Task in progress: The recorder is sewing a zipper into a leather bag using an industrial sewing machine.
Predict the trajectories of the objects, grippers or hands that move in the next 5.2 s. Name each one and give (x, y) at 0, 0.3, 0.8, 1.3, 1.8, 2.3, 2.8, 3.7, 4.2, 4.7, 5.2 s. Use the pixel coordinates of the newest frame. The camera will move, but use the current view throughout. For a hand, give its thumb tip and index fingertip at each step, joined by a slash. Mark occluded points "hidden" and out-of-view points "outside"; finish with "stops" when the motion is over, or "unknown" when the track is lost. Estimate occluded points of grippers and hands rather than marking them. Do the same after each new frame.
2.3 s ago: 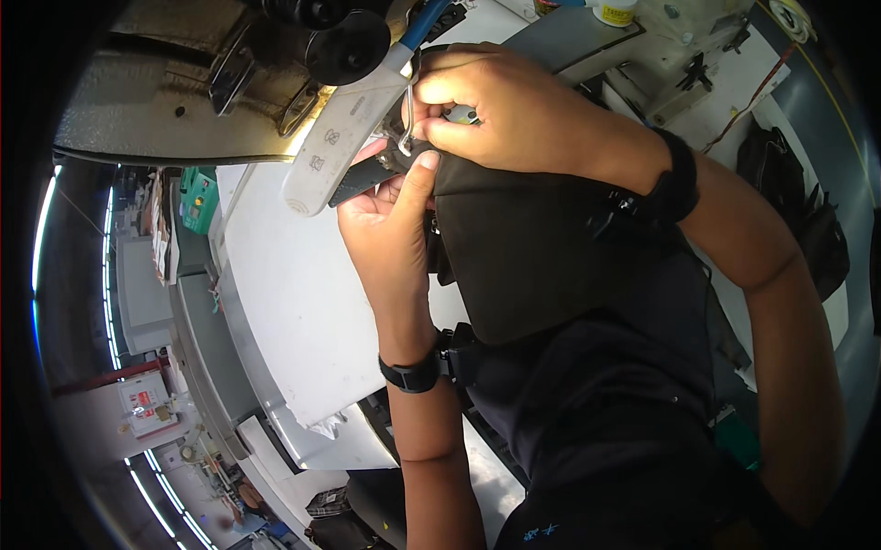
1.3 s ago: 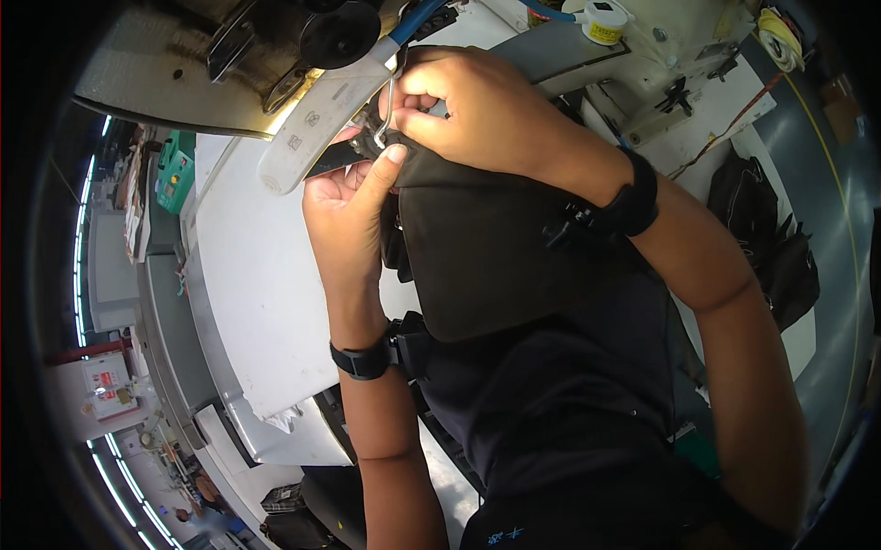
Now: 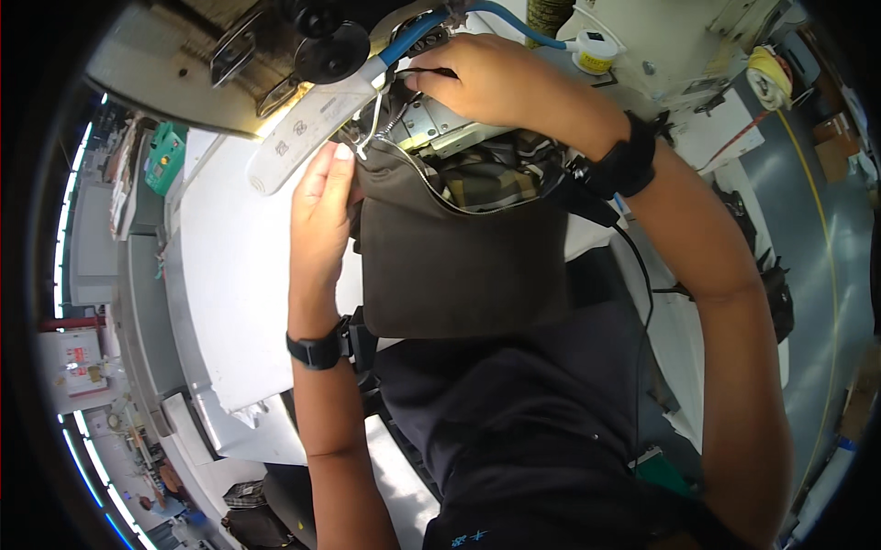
dark leather bag with zipper and plaid lining: (452, 227) (474, 227) (422, 234) (440, 225) (384, 215) (422, 218) (403, 229) (414, 226) (426, 225) (397, 224) (382, 223)
left hand: (338, 153)/(357, 145) (449, 208)/(361, 170) (322, 206)/(315, 149) (405, 198)/(340, 149) (342, 242)/(332, 178) (377, 226)/(373, 182) (337, 195)/(332, 164) (367, 156)/(361, 166) (406, 166)/(361, 172) (382, 168)/(367, 175) (346, 181)/(335, 161)
right hand: (414, 86)/(421, 83) (453, 101)/(444, 82) (461, 103)/(457, 75) (462, 76)/(466, 67) (473, 134)/(437, 117) (443, 156)/(407, 153) (447, 153)/(408, 153) (450, 149)/(397, 150) (451, 151)/(408, 149) (436, 211)/(442, 187) (386, 180)/(379, 204)

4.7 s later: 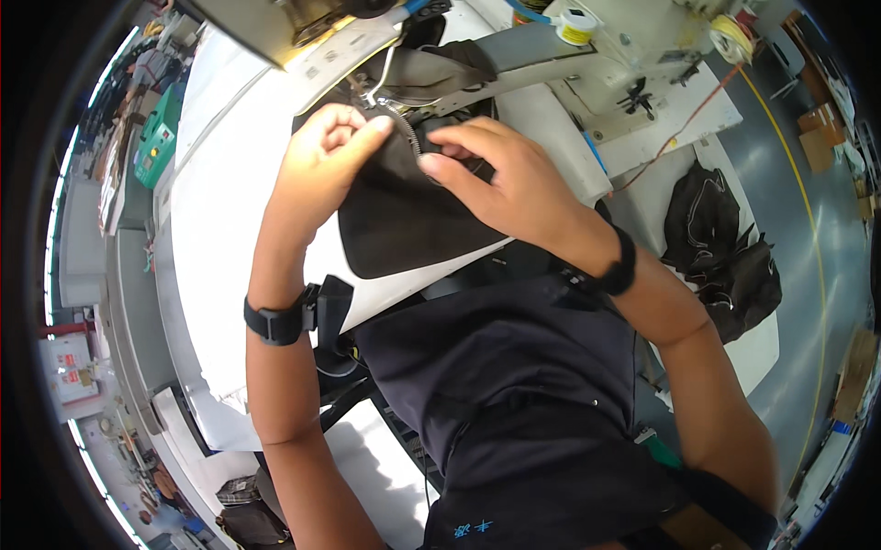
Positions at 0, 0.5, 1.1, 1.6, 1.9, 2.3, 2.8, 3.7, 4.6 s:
dark leather bag with zipper and plaid lining: (399, 179) (383, 180) (412, 195) (396, 198) (378, 201) (395, 193) (402, 194) (336, 204) (406, 202)
left hand: (385, 128)/(369, 137) (351, 139)/(340, 123) (367, 172)/(355, 124) (357, 151)/(355, 127) (343, 146)/(345, 135) (372, 155)/(377, 128) (376, 150)/(376, 129) (397, 150)/(387, 121) (375, 152)/(372, 125)
right hand: (438, 161)/(442, 143) (389, 139)/(380, 163) (394, 138)/(396, 149) (372, 121)/(371, 154) (370, 128)/(387, 173) (383, 142)/(400, 171) stops

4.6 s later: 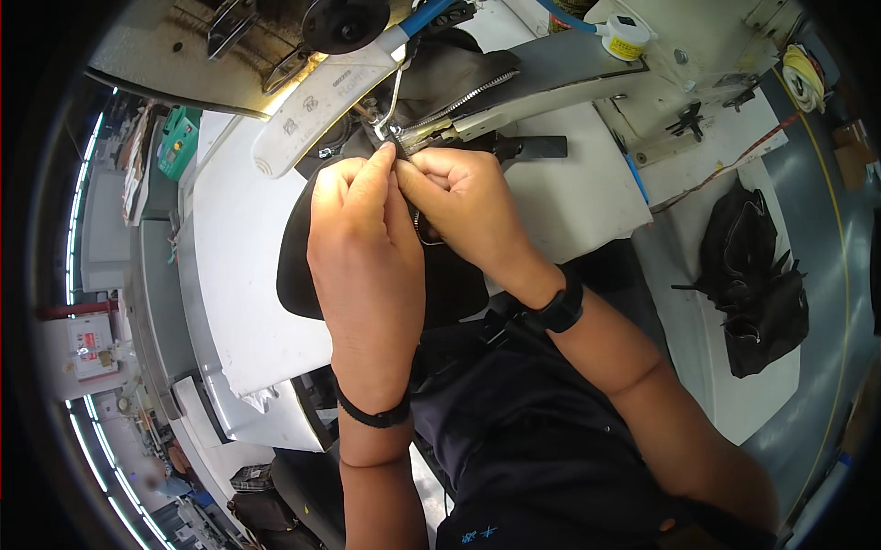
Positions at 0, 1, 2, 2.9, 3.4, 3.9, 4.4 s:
dark leather bag with zipper and plaid lining: (427, 234) (433, 231) (442, 227) (437, 214) (440, 232) (400, 222) (401, 252)
left hand: (391, 181)/(389, 149) (395, 190)/(391, 148) (412, 181)/(397, 150) (414, 176)/(397, 150) (412, 186)/(394, 150) (389, 127)/(376, 149) (358, 177)/(341, 157)
right hand: (399, 169)/(419, 198) (409, 164)/(414, 190) (412, 166)/(416, 191) (413, 123)/(455, 184) (422, 163)/(427, 189) (418, 213)/(428, 209) (411, 235)/(445, 236)

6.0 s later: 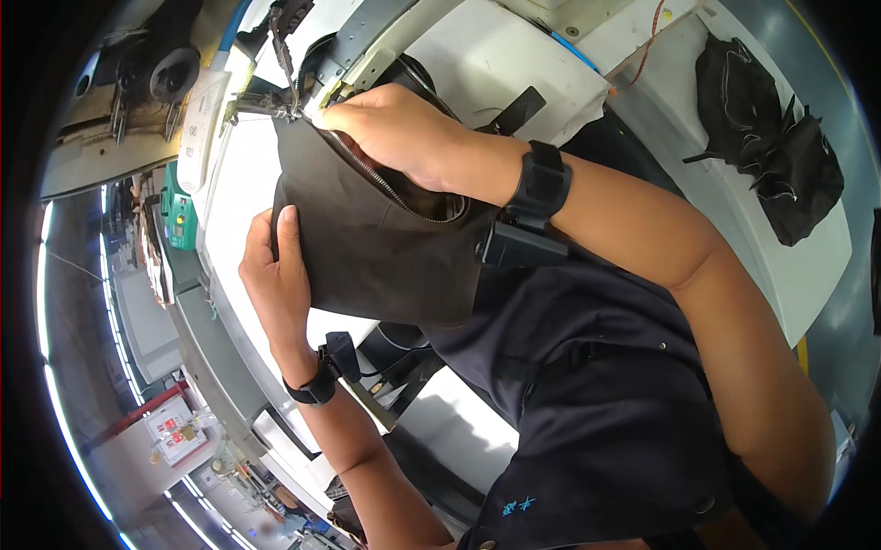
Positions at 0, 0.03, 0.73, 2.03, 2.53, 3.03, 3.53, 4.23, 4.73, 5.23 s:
dark leather bag with zipper and plaid lining: (379, 217) (379, 214) (393, 197) (413, 219) (411, 213) (413, 211) (413, 212) (405, 222) (396, 222) (383, 200)
left hand: (286, 211)/(287, 214) (287, 210)/(288, 214) (377, 220)/(353, 196) (378, 166)/(388, 140) (379, 162)/(384, 138) (386, 158)/(394, 136) (391, 164)/(397, 143) (383, 179)/(387, 160) (390, 179)/(397, 160) (348, 220)/(324, 178)
right hand: (317, 129)/(331, 158) (319, 121)/(331, 150) (433, 192)/(423, 181) (444, 176)/(430, 172) (445, 165)/(440, 162) (446, 169)/(439, 166) (442, 161)/(437, 158) (432, 186)/(429, 181) (424, 198)/(430, 191) (412, 192)/(417, 181)

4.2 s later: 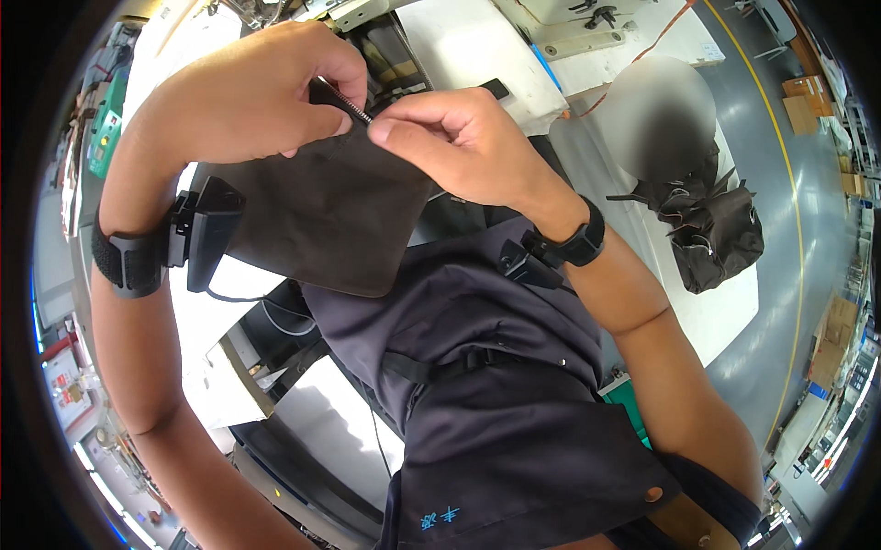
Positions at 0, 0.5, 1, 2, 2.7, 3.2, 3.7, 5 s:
dark leather bag with zipper and plaid lining: (333, 176) (324, 174) (320, 146) (298, 137) (287, 126) (281, 132) (282, 125) (265, 109)
left hand: (328, 123)/(337, 106) (335, 124)/(350, 107) (276, 158)/(270, 103) (321, 169)/(289, 92) (322, 140)/(268, 60) (312, 143)/(265, 58) (309, 142)/(261, 61) (301, 160)/(287, 95)
right hand: (373, 145)/(370, 141) (359, 158)/(366, 154) (352, 145)/(357, 138) (343, 152)/(353, 170) (328, 181)/(338, 188) (321, 181)/(333, 191) (328, 165)/(337, 179) (304, 127)/(307, 139)

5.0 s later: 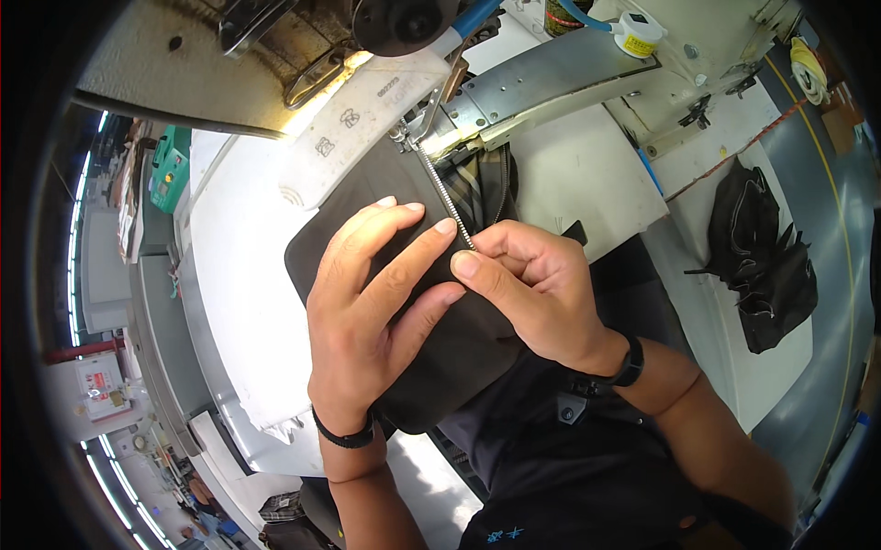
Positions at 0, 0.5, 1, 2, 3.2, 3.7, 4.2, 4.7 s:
dark leather bag with zipper and plaid lining: (413, 234) (414, 248) (416, 241) (400, 234) (346, 220) (409, 214) (409, 228) (417, 228)
left hand: (453, 287)/(442, 227) (424, 240)/(414, 183) (398, 205)/(395, 168) (357, 223)/(359, 159) (267, 130)/(279, 120) (472, 312)/(469, 274) (418, 293)/(437, 279) (435, 318)/(438, 283)
right hand: (463, 261)/(462, 270) (437, 200)/(441, 222) (415, 169)/(424, 193) (412, 180)/(431, 205) (418, 258)/(433, 250) (461, 289)/(499, 265) (481, 312)/(501, 280) (481, 300)/(494, 282)

